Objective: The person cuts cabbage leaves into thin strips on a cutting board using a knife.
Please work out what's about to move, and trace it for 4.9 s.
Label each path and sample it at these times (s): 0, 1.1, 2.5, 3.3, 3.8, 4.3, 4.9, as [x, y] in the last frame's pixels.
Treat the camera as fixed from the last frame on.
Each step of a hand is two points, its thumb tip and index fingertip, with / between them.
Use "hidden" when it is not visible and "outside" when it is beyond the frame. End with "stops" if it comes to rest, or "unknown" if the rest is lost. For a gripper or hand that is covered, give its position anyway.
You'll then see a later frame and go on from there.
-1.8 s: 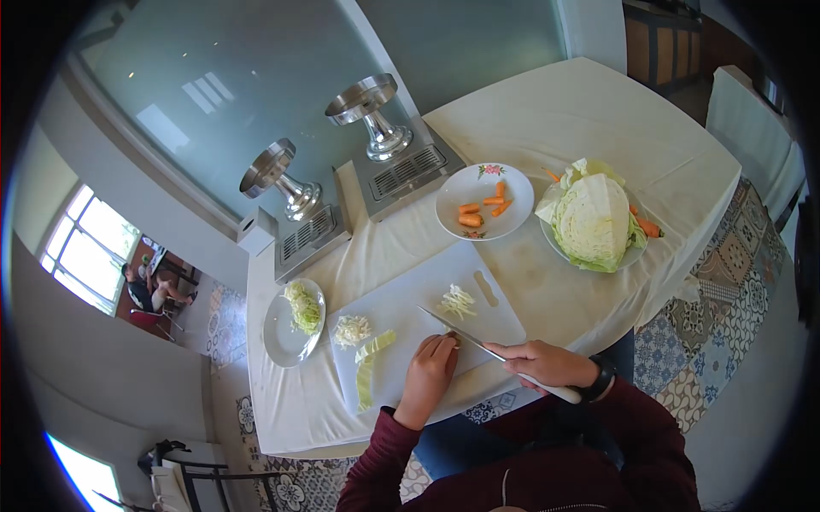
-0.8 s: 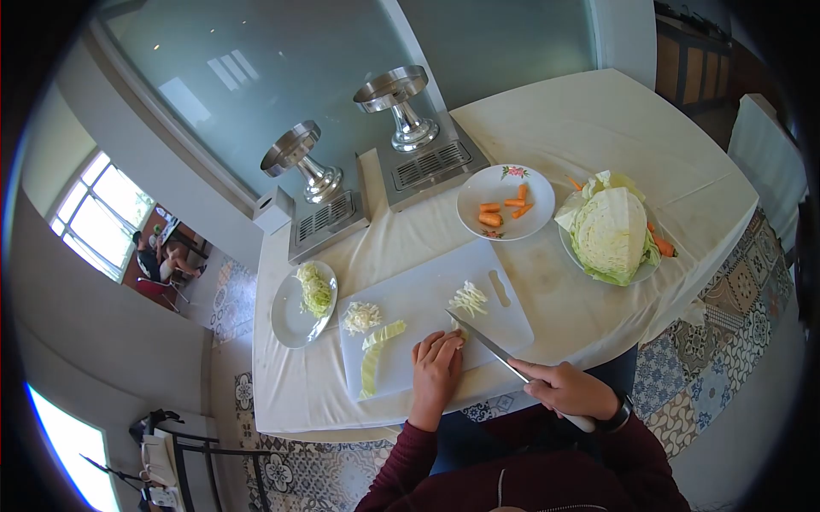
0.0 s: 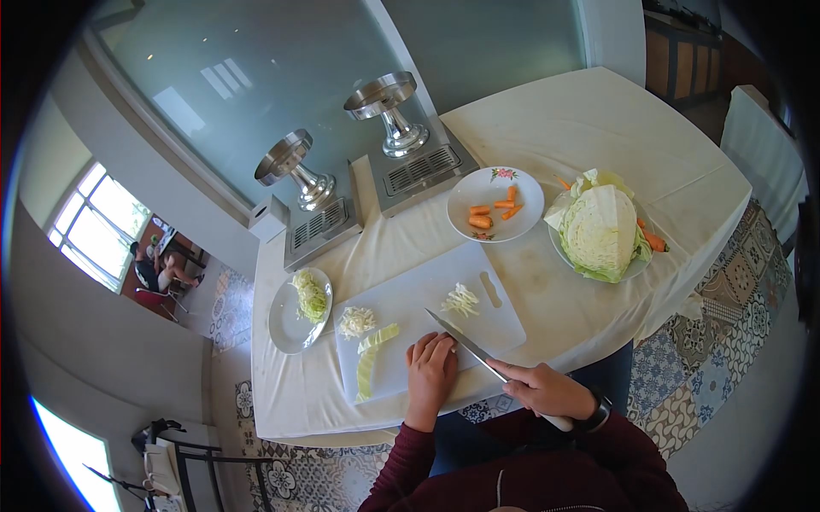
kitchen knife with white handle: [495, 367] [501, 371] [516, 369] [502, 372] [506, 373] [486, 355] [511, 371]
right hand: [505, 390]/[489, 361] [514, 393]/[496, 366] [531, 399]/[517, 368] [515, 401]/[500, 370] [520, 397]/[503, 368] [498, 370]/[478, 346] [528, 396]/[511, 368]

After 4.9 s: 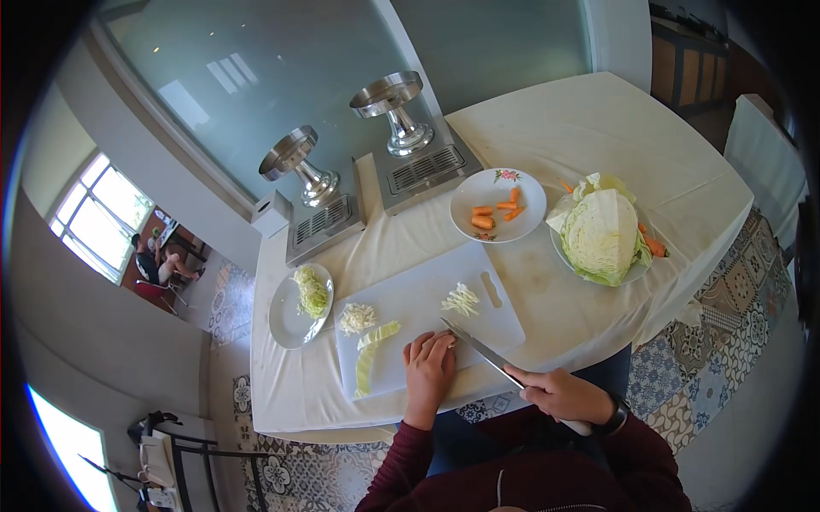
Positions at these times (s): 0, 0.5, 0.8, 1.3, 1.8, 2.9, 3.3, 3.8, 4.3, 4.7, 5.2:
kitchen knife with white handle: [510, 371] [516, 367] [502, 367] [499, 366] [506, 370] [504, 369] [507, 359] [493, 364] [490, 361] [503, 368] [505, 366]
right hand: [525, 396]/[510, 368] [531, 395]/[516, 364] [514, 394]/[499, 363] [514, 392]/[496, 362] [518, 391]/[499, 363] [519, 391]/[503, 364] [519, 384]/[505, 353] [507, 391]/[491, 359] [503, 387]/[489, 360] [516, 390]/[500, 363] [512, 380]/[494, 355]

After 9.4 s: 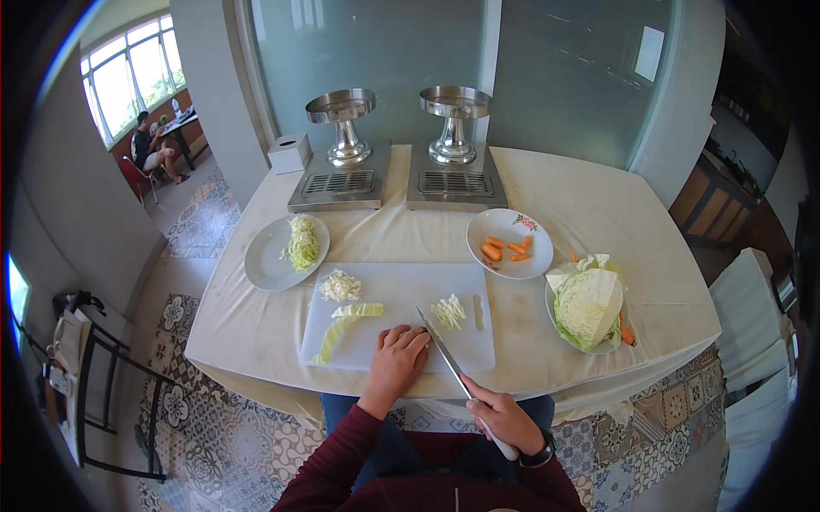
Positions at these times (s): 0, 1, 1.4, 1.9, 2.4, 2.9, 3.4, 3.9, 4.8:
kitchen knife with white handle: [464, 381] [466, 379] [476, 378] [473, 378] [461, 380] [467, 386] [453, 365] [465, 383] [493, 367]
left hand: [425, 349]/[427, 336] [425, 348]/[428, 335] [425, 349]/[429, 336] [426, 349]/[430, 337] [424, 350]/[429, 336] [424, 350]/[428, 334] [424, 350]/[428, 337] [424, 350]/[427, 335] [440, 319]/[445, 313]
right hand: [469, 404]/[460, 377] [471, 399]/[461, 373] [481, 400]/[473, 370] [478, 395]/[470, 367] [469, 400]/[460, 371] [476, 409]/[468, 383] [459, 383]/[450, 356] [473, 407]/[467, 382] [501, 407]/[492, 376]

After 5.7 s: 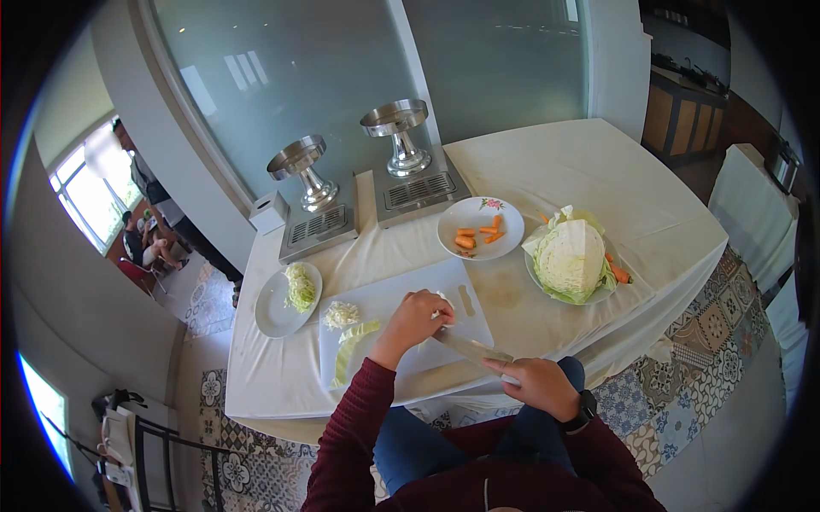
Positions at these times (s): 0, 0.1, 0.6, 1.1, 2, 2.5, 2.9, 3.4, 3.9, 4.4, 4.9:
kitchen knife with white handle: [493, 358] [491, 361] [523, 352] [515, 340] [496, 323] [500, 329] [490, 340] [472, 344] [467, 346] [483, 350] [464, 339]
left hand: [447, 323]/[448, 318] [438, 309]/[439, 308] [419, 308]/[422, 305] [408, 353]/[416, 340] [422, 357]/[419, 335] [420, 353]/[417, 331] [426, 340]/[426, 327] stops
right hand: [506, 387]/[486, 360] [509, 393]/[489, 363] [555, 375]/[540, 356] [530, 350]/[518, 340] [520, 333]/[509, 328] [516, 340]/[504, 330] [512, 361]/[493, 336] [496, 367]/[475, 342] [489, 368]/[469, 342] [510, 374]/[487, 346] [489, 358]/[467, 333]

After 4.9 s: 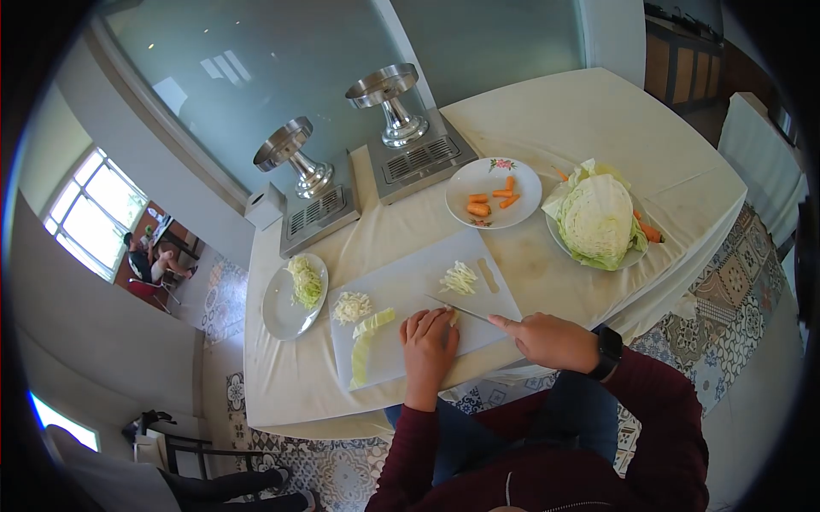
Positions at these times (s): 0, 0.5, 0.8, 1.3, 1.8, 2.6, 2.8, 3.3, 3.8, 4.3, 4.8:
kitchen knife with white handle: [491, 321] [502, 330] [509, 324] [510, 326] [516, 322] [512, 334] [518, 337] [494, 328] [496, 332] [517, 333] [509, 329]
right hand: [521, 340]/[493, 314] [533, 350]/[505, 327] [540, 346]/[513, 322] [539, 348]/[512, 322] [544, 346]/[518, 317] [542, 361]/[515, 331] [549, 363]/[522, 333] [526, 350]/[497, 323] [528, 356]/[499, 330] [548, 356]/[520, 327] [541, 355]/[512, 325]

